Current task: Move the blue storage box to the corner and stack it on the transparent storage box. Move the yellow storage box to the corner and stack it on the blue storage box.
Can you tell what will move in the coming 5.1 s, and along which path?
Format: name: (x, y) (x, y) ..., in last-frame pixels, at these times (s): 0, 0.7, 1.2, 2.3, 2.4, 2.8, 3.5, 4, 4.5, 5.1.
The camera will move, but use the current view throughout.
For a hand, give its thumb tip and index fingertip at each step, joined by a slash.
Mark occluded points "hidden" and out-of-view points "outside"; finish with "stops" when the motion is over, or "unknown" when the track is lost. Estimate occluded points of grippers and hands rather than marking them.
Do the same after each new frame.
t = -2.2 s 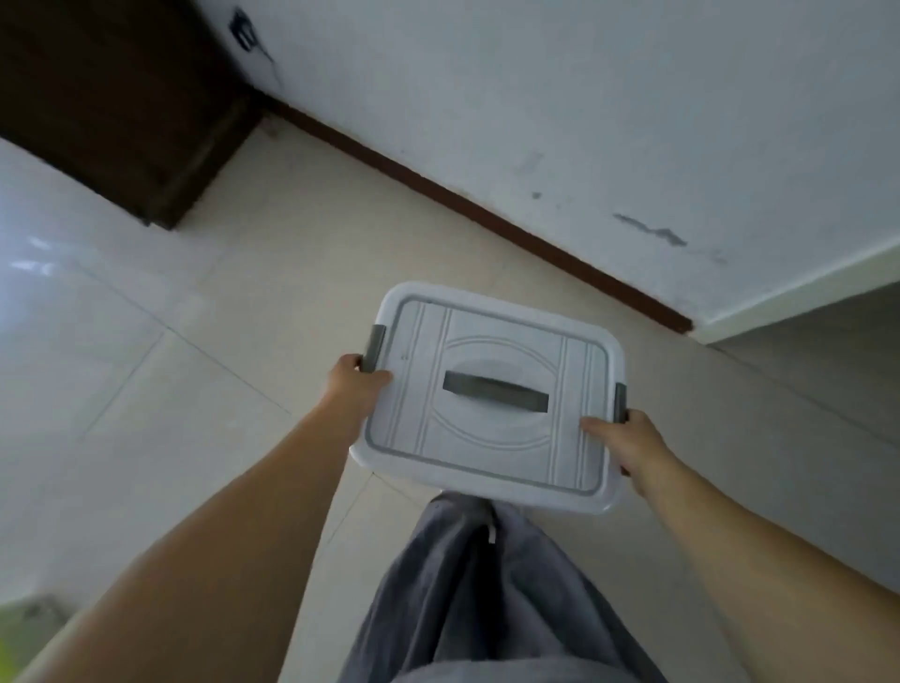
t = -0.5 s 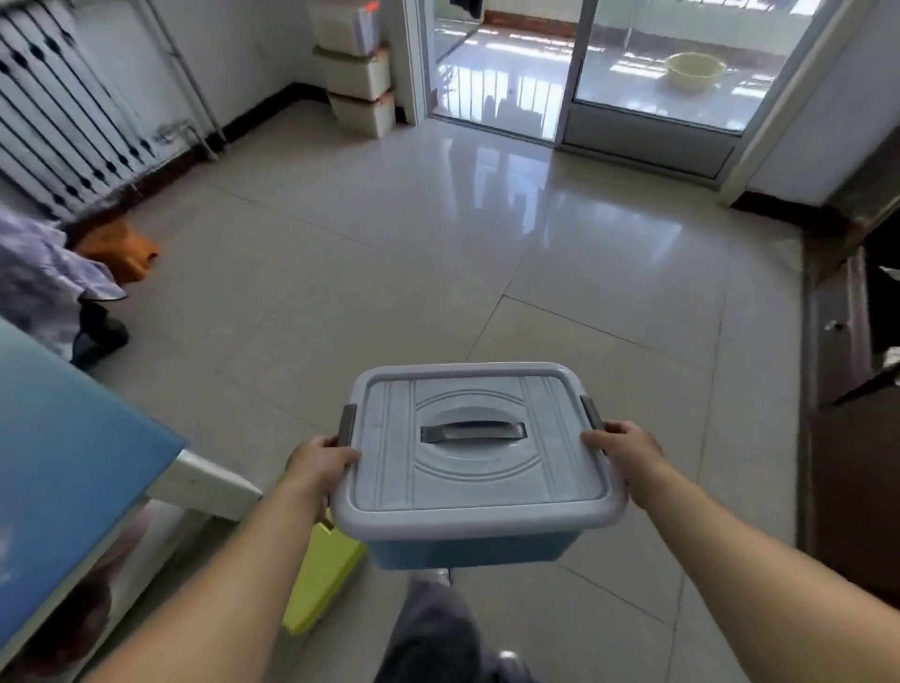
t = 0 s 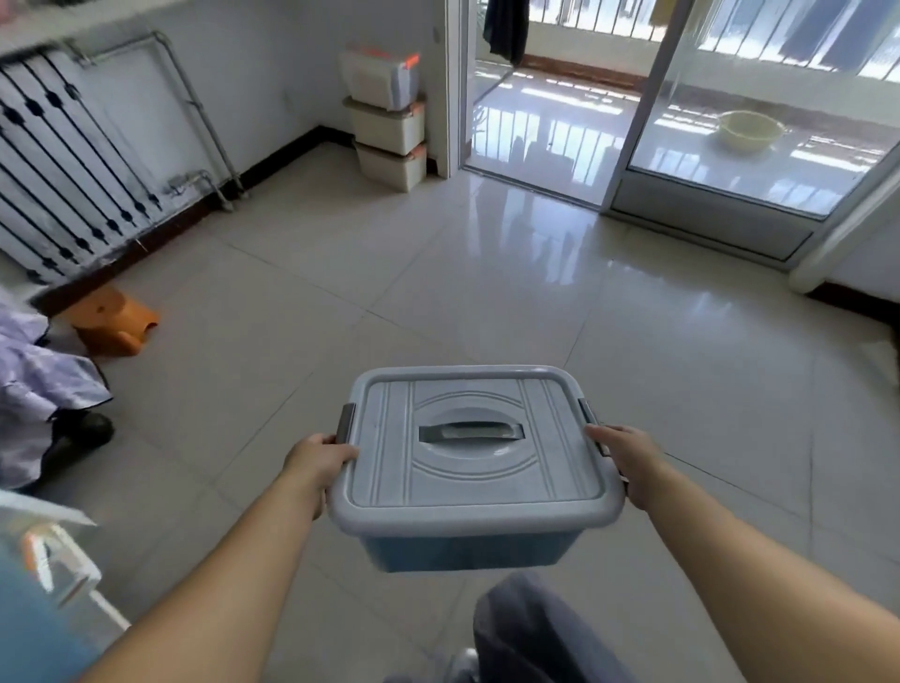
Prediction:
blue storage box with gray lid: (472, 458) (374, 251) (351, 163) (397, 58) (400, 62) (402, 68) (401, 67) (392, 64) (392, 64) hidden
left hand: (356, 449)/(350, 441) (281, 186)/(278, 185) (269, 80)/(264, 86) outside outside (340, 1)/outside outside outside (441, 18)/(451, 20) (482, 130)/(495, 138)
right hand: (582, 427)/(583, 431) (417, 163)/(419, 168) (380, 78)/(381, 81) outside outside/(412, 1) (401, 7)/(412, 7) (399, 6)/(412, 8) (410, 5)/(425, 15) (448, 52)/(457, 65) (417, 177)/(416, 191)

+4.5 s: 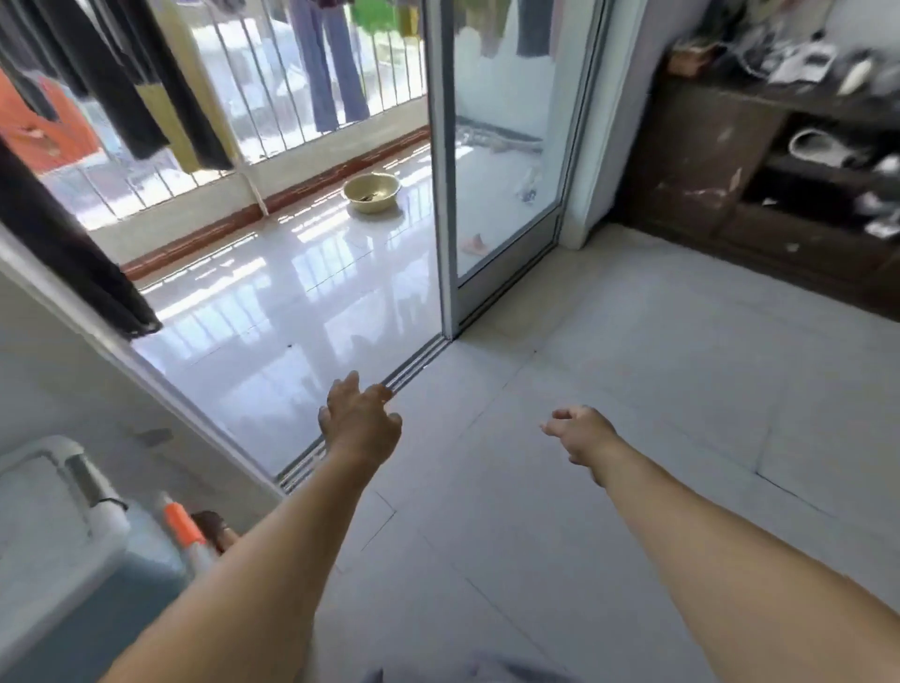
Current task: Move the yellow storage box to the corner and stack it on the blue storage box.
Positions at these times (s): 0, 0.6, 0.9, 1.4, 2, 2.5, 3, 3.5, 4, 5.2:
left hand: (395, 407)/(388, 385) (801, 421)/(786, 406) outside outside outside outside outside outside outside outside
right hand: (541, 423)/(548, 417) outside outside outside outside outside outside outside outside outside

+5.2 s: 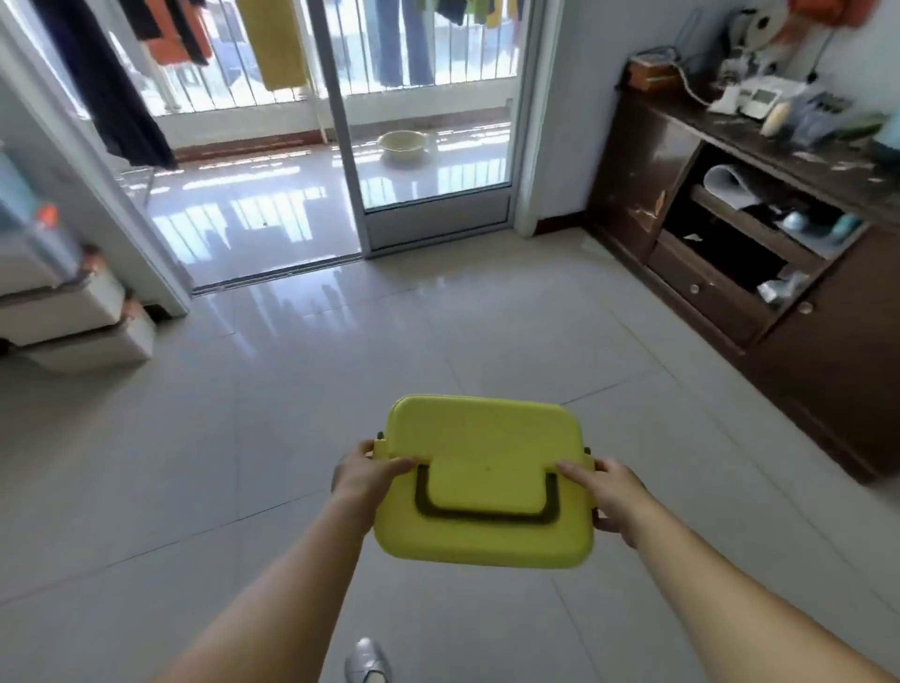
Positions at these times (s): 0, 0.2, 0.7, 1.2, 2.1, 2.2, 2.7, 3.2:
storage box with yellow lid: (484, 480) (345, 448) (96, 399) outside outside outside outside outside
left hand: (419, 458)/(384, 441) (269, 438)/(248, 432) outside outside outside outside outside outside
right hand: (555, 461)/(566, 463) (405, 415)/(425, 418) (146, 339)/(177, 348) outside/(3, 272) outside outside outside outside

